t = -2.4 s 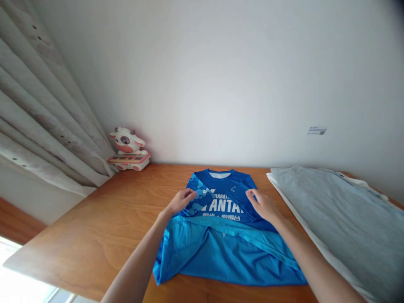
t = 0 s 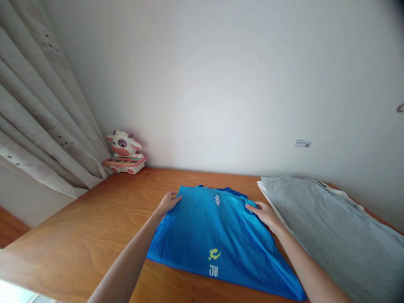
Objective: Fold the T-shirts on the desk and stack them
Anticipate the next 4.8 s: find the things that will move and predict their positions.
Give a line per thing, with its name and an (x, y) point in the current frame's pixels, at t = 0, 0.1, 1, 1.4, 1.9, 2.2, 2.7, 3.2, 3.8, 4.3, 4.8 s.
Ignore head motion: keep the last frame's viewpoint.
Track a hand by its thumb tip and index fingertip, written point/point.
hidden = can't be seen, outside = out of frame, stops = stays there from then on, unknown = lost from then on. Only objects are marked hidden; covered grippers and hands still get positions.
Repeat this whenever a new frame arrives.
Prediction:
blue printed T-shirt: (216, 234) (216, 234) (215, 228) (214, 229) (213, 242) stops
left hand: (181, 196)/(177, 193) (181, 195)/(179, 191) (163, 230)/(151, 238) (148, 240)/(146, 241) (189, 214)/(190, 211) (193, 213)/(189, 202) (201, 205)/(193, 193) (212, 209)/(212, 199) (177, 202)/(182, 196) (175, 208)/(179, 202) (173, 207)/(178, 208)
right hand: (245, 205)/(247, 205) (244, 209)/(247, 200) (264, 223)/(270, 228) (283, 255)/(288, 261) (239, 225)/(236, 217) (230, 209)/(232, 201) (232, 204)/(240, 196) (216, 209)/(218, 201) (268, 214)/(258, 202) (265, 220)/(259, 214) (264, 219)/(255, 217)

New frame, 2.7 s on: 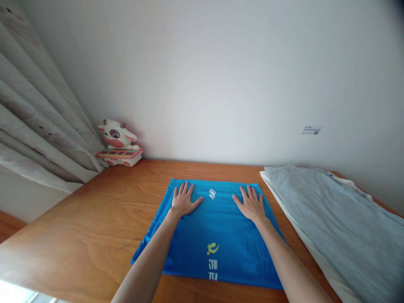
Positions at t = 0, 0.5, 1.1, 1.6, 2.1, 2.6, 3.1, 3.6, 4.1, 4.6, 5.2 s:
blue printed T-shirt: (213, 227) (213, 227) (213, 227) (213, 227) (213, 227) (213, 227) (213, 227) (213, 227) (213, 236) (213, 244) (215, 248)
left hand: (202, 198)/(194, 185) (214, 202)/(213, 192) (177, 195)/(181, 189) (175, 202)/(178, 196) (172, 201)/(177, 202) (181, 199)/(187, 205) (193, 202)/(196, 211) (199, 214)/(196, 213) (184, 194)/(175, 189) (197, 215)/(192, 210) (198, 205)/(192, 202)
right hand: (234, 196)/(242, 188) (218, 202)/(220, 193) (274, 207)/(262, 195) (270, 213)/(263, 206) (269, 212)/(259, 210) (260, 210)/(253, 211) (259, 210)/(253, 212) (260, 215)/(255, 215) (259, 207)/(261, 201) (257, 223)/(261, 217) (253, 218)/(259, 205)

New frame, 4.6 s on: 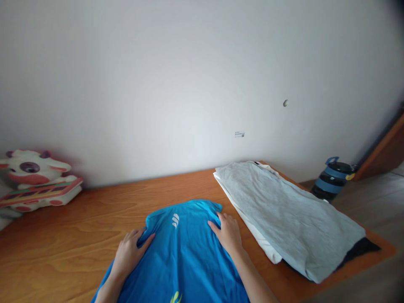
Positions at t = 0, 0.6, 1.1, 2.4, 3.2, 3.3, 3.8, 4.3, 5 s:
blue printed T-shirt: (177, 259) (178, 262) (185, 259) (274, 207) (269, 202) stops
left hand: (154, 235)/(150, 232) (153, 224)/(149, 223) (163, 214)/(163, 213) (306, 267)/(297, 231) (178, 236)/(185, 227) (166, 235)/(173, 226) (158, 232)/(159, 221) stops
right hand: (210, 220)/(215, 213) (208, 217)/(212, 203) (216, 218)/(215, 215) (308, 207)/(312, 202) (270, 212)/(268, 209) (251, 216)/(249, 209) (184, 225)/(186, 215) (188, 225)/(185, 218) (188, 225)/(186, 219)

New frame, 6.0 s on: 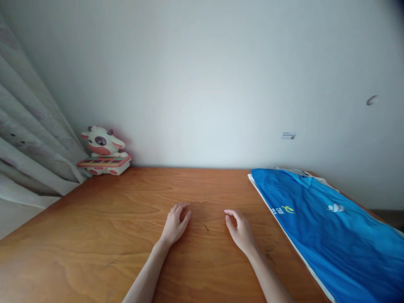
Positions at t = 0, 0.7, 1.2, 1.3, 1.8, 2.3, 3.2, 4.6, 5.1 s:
blue printed T-shirt: (321, 224) (334, 228) (329, 230) (291, 219) (200, 231) (139, 191) (109, 208) stops
grey T-shirt: (294, 172) (294, 172) (294, 172) (294, 172) (294, 172) (294, 172) (294, 172) (330, 232) (231, 241)
left hand: (188, 211)/(189, 206) (192, 220)/(195, 221) (194, 221)/(194, 210) (197, 228)/(192, 205) (200, 241)/(200, 218) (131, 195)/(139, 181) (191, 219)/(194, 215) (196, 221)/(192, 201) (212, 261)/(204, 207)
right hand: (227, 216)/(224, 212) (315, 215)/(325, 224) (261, 196)/(258, 207) (235, 197)/(234, 210) (242, 216)/(243, 217) (241, 219)/(243, 221) (269, 208)/(272, 210) (266, 179)/(265, 186) (246, 205)/(247, 208)

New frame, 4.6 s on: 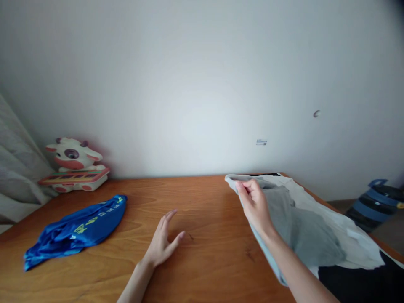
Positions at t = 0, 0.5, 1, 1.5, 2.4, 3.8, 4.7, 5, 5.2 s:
grey T-shirt: (292, 224) (214, 247) (217, 242) (124, 186) (82, 218) (88, 220) stops
white T-shirt: (344, 231) (344, 231) (344, 231) (344, 231) (344, 231) (295, 223) (275, 230) (194, 239) (193, 234)
left hand: (181, 231)/(176, 211) (196, 271)/(188, 216) (206, 250)/(203, 220) (114, 202)/(92, 182) (100, 229)/(106, 213) (197, 222)/(198, 222) (206, 240)/(191, 206) unknown
right hand: (238, 183)/(239, 190) (227, 209)/(229, 212) (238, 226)/(236, 227) (244, 223)/(248, 224) (241, 223)/(242, 225) (289, 214)/(289, 217) (229, 195)/(228, 202) (205, 192)/(205, 198) (220, 205)/(223, 211)

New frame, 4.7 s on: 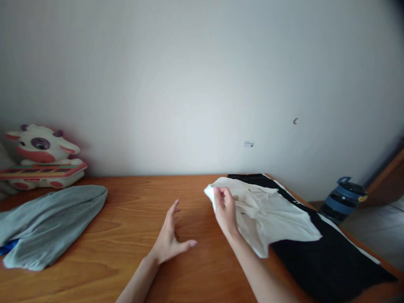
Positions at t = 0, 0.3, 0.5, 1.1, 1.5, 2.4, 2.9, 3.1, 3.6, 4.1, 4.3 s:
white T-shirt: (260, 214) (177, 224) (176, 229) (158, 225) outside (70, 226) stops
black T-shirt: (319, 257) (319, 257) (319, 257) (319, 257) (319, 257) (319, 257) (319, 257) (306, 231) (304, 229) (193, 240) (189, 237)
right hand: (217, 188)/(216, 196) (193, 185)/(193, 192) (208, 201)/(210, 209) (215, 204)/(216, 208) (214, 206)/(213, 213) (213, 205)/(209, 210) (258, 207)/(264, 213) (263, 215)/(263, 221) (265, 186)/(263, 199) (207, 187)/(210, 200) (219, 203)/(220, 213)

